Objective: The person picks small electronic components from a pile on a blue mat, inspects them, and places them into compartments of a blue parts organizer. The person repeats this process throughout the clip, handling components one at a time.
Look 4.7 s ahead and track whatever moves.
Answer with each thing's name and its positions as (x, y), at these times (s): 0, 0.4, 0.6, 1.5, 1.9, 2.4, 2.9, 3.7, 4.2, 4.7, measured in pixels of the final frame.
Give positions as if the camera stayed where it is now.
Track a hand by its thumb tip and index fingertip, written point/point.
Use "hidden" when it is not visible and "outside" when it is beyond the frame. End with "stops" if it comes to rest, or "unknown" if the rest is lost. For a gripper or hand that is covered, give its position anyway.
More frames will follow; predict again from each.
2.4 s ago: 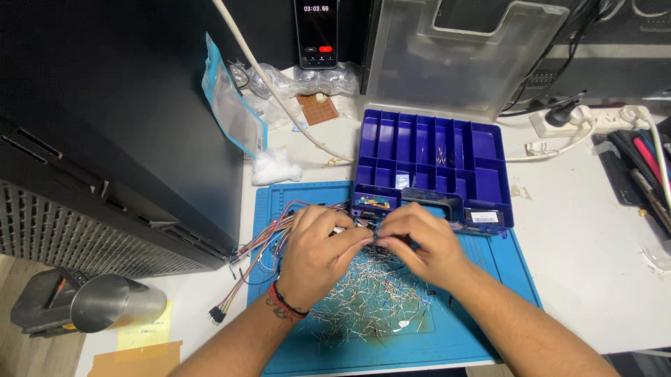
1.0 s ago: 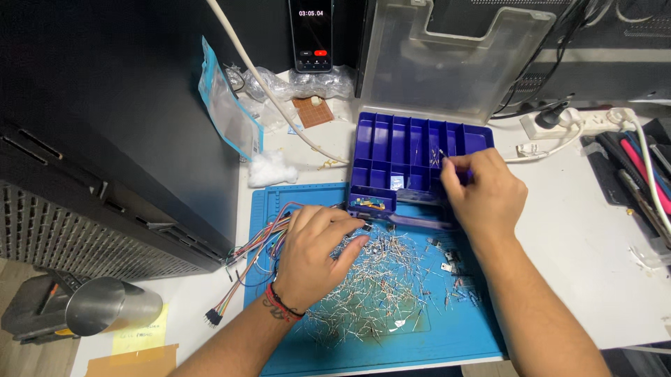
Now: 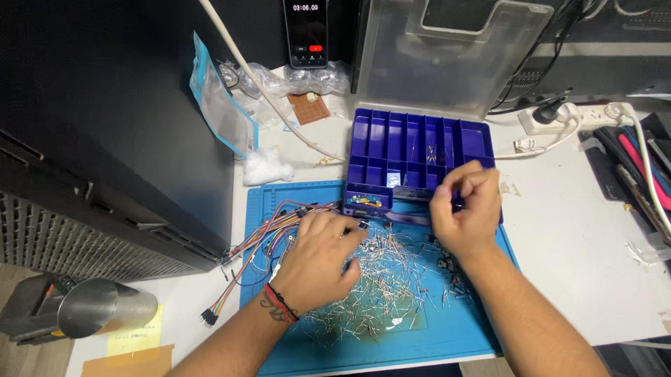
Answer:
small resistor with wire leads: hidden hidden hidden (365, 246) (363, 239) (372, 243) (380, 259) (380, 305) (359, 248) (364, 240)
left hand: (353, 258)/(365, 236) (356, 260)/(356, 252) (356, 257)/(351, 259) (361, 251)/(359, 246) (358, 240)/(353, 243) (373, 261)/(364, 242) (380, 268)/(374, 258) (367, 320)/(375, 304) (360, 257)/(355, 245) (361, 245)/(361, 236)
right hand: (442, 184)/(464, 195) (382, 246)/(378, 242) (379, 259)/(375, 247) (372, 250)/(373, 247) (372, 242)/(371, 239) (377, 243)/(378, 240) (385, 261)/(390, 258) (388, 311)/(384, 301) (365, 241)/(366, 246) (367, 241)/(373, 239)

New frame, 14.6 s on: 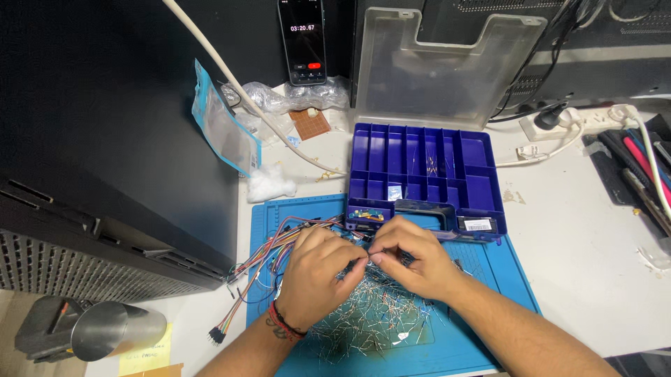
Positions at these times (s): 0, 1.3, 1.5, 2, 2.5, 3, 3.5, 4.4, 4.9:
left hand: (365, 259)/(363, 258) (361, 254)/(362, 246) (366, 258)/(369, 252) (368, 260)/(370, 259) (365, 259)/(367, 257) (363, 259)/(364, 258) (363, 257)/(364, 259) (360, 253)/(355, 249) (352, 244)/(356, 243)
right hand: (374, 257)/(370, 252) (362, 277)/(364, 232) (377, 250)/(369, 244) (376, 251)/(371, 252) (374, 252)/(372, 255) (373, 253)/(371, 254) (372, 252)/(371, 253) (366, 265)/(372, 259) (371, 257)/(375, 256)

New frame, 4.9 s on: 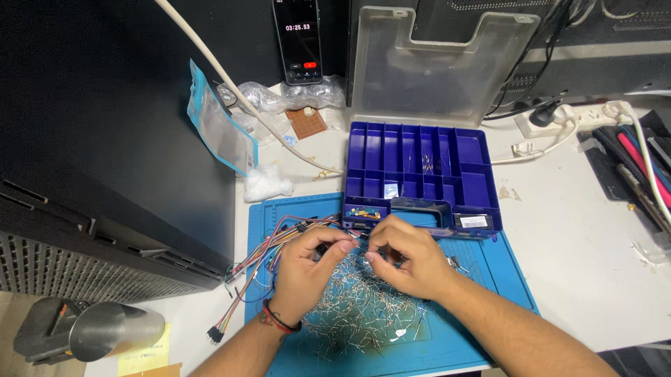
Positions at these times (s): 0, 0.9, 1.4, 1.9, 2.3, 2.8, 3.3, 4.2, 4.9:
small resistor with wire leads: (364, 252) (437, 166) hidden hidden hidden hidden hidden hidden hidden
left hand: (348, 242)/(353, 241) (343, 239)/(345, 235) (343, 260)/(362, 255) (352, 274)/(349, 274) (356, 263)/(356, 264) (354, 256)/(354, 257) (363, 255)/(361, 255) (357, 258)/(360, 259) (367, 262)/(365, 259)
right hand: (368, 255)/(372, 254) (441, 167)/(450, 166) (429, 186)/(426, 181) (406, 211)/(404, 212) (389, 251)/(388, 241) (374, 253)/(373, 248) (368, 263)/(370, 249) (364, 268)/(373, 257) (374, 257)/(378, 258)

